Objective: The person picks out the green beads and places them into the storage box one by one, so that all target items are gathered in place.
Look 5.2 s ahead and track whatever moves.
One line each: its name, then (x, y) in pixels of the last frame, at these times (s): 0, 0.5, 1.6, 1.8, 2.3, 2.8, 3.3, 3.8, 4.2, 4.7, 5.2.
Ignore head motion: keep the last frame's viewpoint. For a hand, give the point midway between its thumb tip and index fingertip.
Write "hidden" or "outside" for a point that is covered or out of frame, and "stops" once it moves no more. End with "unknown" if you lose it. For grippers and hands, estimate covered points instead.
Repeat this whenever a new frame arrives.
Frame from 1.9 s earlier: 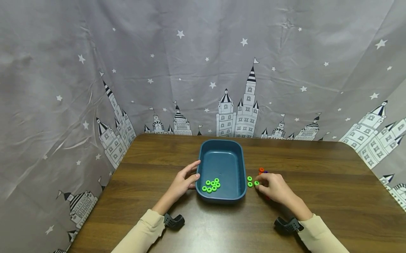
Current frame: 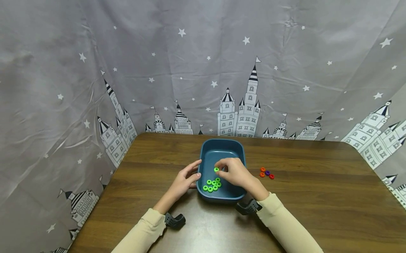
green ring bead: (216, 169) (213, 173) (214, 177) stops
right hand: (208, 170) (204, 173) (206, 177) (207, 178) (206, 178) (204, 173) (218, 167) (242, 166) (247, 171) (245, 176) (243, 178)

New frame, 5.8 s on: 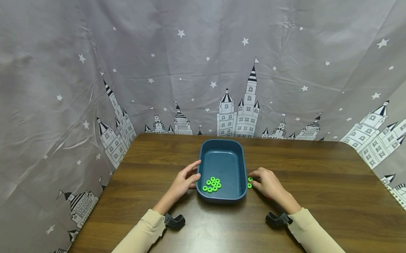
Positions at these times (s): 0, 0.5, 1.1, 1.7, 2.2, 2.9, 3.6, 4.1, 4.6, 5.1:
green ring bead: (250, 179) (251, 176) (253, 169) (250, 166) (242, 163) (223, 165) (217, 169) (216, 173) (216, 176) (216, 177)
right hand: (242, 178) (243, 176) (245, 169) (241, 166) (233, 163) (215, 165) (208, 169) (207, 173) (209, 176) (209, 177)

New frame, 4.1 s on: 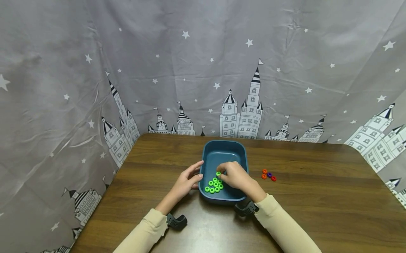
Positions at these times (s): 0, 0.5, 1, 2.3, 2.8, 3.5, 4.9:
right hand: (210, 174) (211, 177) (211, 177) (212, 168) (237, 164) (246, 181) (243, 187)

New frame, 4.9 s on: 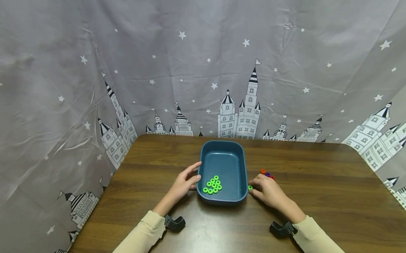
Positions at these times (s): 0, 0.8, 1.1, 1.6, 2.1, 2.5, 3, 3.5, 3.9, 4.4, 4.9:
green ring bead: (250, 188) (253, 180) (250, 171) (235, 166) (219, 168) (216, 170) (217, 172) (219, 175) stops
right hand: (241, 187) (244, 179) (241, 171) (226, 166) (211, 168) (207, 170) (208, 172) (210, 175) (212, 178) stops

